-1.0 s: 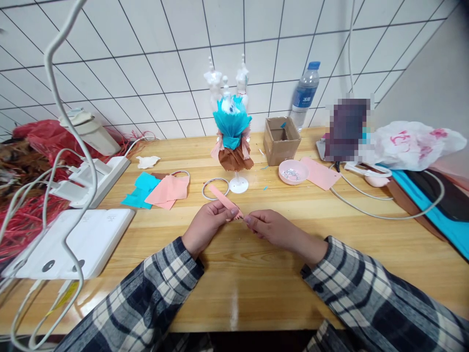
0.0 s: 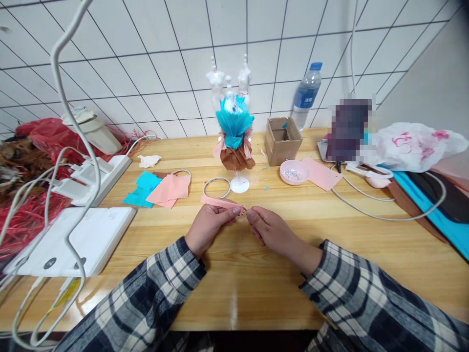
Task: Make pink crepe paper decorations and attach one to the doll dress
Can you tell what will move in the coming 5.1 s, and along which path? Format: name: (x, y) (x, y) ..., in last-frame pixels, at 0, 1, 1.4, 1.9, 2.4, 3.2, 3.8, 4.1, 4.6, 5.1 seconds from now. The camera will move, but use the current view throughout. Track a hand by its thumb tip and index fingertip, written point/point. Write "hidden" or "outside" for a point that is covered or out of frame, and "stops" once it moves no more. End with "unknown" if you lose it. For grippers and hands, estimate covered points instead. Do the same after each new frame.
pink crepe paper strip: (221, 203) (222, 200) (224, 195) (227, 196) (227, 196) (222, 200) (221, 202) (221, 202) (222, 202) (187, 187)
black thread snips: (246, 214) (245, 214) (247, 212) (247, 216) (246, 217) (247, 212) hidden hidden hidden (246, 259)
left hand: (242, 209)/(243, 210) (240, 208)/(241, 209) (239, 207)/(238, 206) (241, 209)/(240, 209) (241, 209)/(240, 209) (240, 208)/(239, 209) (241, 209)/(240, 210) (241, 209)/(240, 211) (242, 210)/(241, 211) (202, 185)/(202, 185)
right hand: (247, 210)/(252, 229) (244, 211)/(253, 230) (246, 211)/(252, 227) (245, 213)/(253, 230) (245, 216)/(256, 230) (246, 212)/(250, 231) (246, 212)/(249, 230) (245, 212)/(248, 231) (245, 212)/(248, 230) (230, 233)/(223, 254)

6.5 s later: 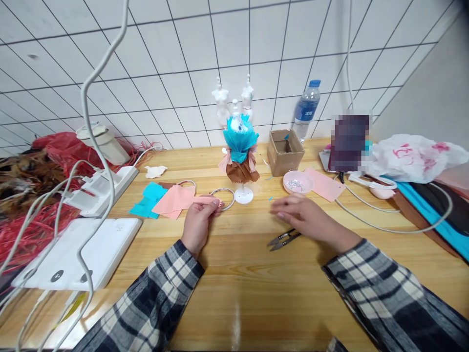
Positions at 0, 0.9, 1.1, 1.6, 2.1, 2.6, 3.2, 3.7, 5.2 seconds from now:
pink crepe paper strip: (204, 200) (210, 201) (209, 201) (210, 200) (210, 200) (207, 201) (212, 203) (215, 203) (255, 236)
tiny blue paper scrap: (271, 198) (271, 198) (271, 198) (239, 220) hidden hidden hidden hidden hidden
left hand: (221, 200)/(222, 201) (225, 200)/(225, 203) (224, 200)/(225, 203) (225, 199)/(226, 203) (226, 200)/(226, 203) (222, 201)/(223, 203) (230, 204)/(228, 206) (230, 204)/(229, 205) (245, 245)/(246, 248)
right hand: (274, 217)/(270, 214) (248, 221)/(241, 212) (255, 223)/(245, 216) (243, 223)/(241, 226) (240, 228)/(238, 226) (251, 228)/(246, 231) (297, 133)/(295, 133) (295, 148)/(292, 148) (260, 240)/(258, 234)

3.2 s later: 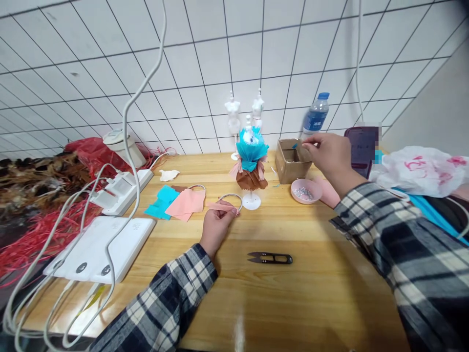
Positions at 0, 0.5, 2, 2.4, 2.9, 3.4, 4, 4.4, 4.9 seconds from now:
pink crepe paper strip: (222, 207) (224, 208) (262, 241) (257, 238) (250, 218) (256, 216) (250, 218) (243, 212) (243, 212)
black thread snips: (270, 258) (270, 258) (270, 258) (270, 258) (270, 258) (270, 258) (270, 258) (294, 224) (266, 230)
left hand: (239, 209)/(237, 211) (239, 209)/(238, 210) (252, 249)/(253, 253) (252, 241)/(250, 241) (264, 225)/(262, 226) (267, 230)/(264, 228) (266, 231)/(263, 230) (256, 222)/(254, 221) (257, 219)/(255, 219)
right hand: (306, 143)/(303, 143) (303, 158)/(300, 158) (267, 246)/(265, 239) (271, 240)/(270, 240) (262, 228)/(263, 226) (263, 231)/(265, 232) (266, 230)/(266, 230) (297, 226)/(295, 225) (267, 228)/(265, 233)

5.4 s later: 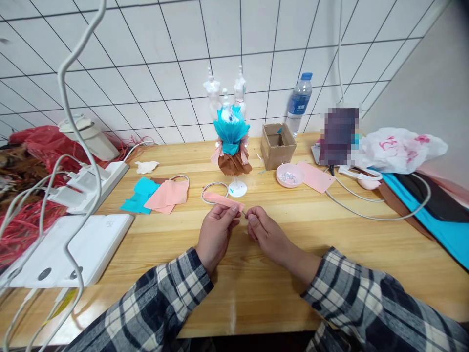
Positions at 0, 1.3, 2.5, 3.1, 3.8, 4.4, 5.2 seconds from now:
left hand: (239, 207)/(237, 206) (240, 208)/(238, 207) (244, 213)/(243, 213) (243, 213)/(244, 213) (243, 213)/(243, 213) (239, 208)/(238, 207) (242, 208)/(241, 207)

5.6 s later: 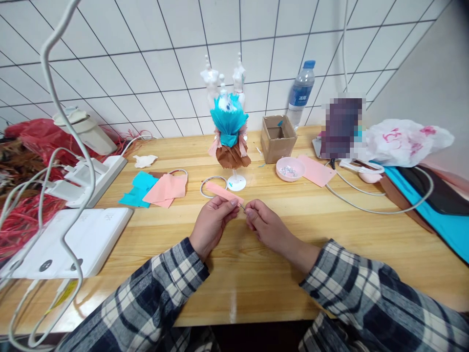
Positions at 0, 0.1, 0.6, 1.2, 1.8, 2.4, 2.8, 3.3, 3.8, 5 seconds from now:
black thread snips: (245, 210) (246, 212) (248, 214) (248, 214) (247, 214) (260, 213) (264, 209) (264, 209) (264, 209) (266, 203)
right hand: (246, 209)/(247, 217) (246, 208)/(248, 216) (247, 210)/(250, 220) (247, 212)/(251, 221) (247, 213)/(251, 221) (256, 215)/(255, 210) (332, 137)/(366, 129) (318, 140)/(354, 130) (320, 141)/(359, 127) (246, 209)/(248, 208)

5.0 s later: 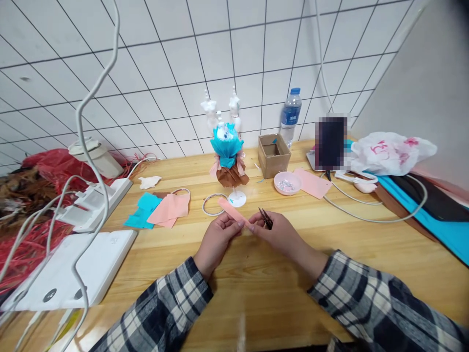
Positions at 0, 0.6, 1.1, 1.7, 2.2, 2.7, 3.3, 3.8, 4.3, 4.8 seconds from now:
pink crepe paper strip: (234, 212) (233, 219) (232, 218) (223, 217) (225, 217) (226, 217) (225, 217) (224, 215) (229, 216) (230, 217)
black thread snips: (266, 219) (264, 221) (265, 221) (253, 223) (247, 228) (247, 229) (246, 229) (248, 227) (248, 230) (248, 231)
right hand: (247, 226)/(249, 225) (250, 228)/(253, 231) (248, 227)/(251, 232) (250, 225)/(252, 234) (246, 231)/(247, 239) (246, 232)/(246, 239) (245, 232)/(244, 239) (251, 226)/(251, 240) (247, 229)/(252, 242) (248, 231)/(254, 244)

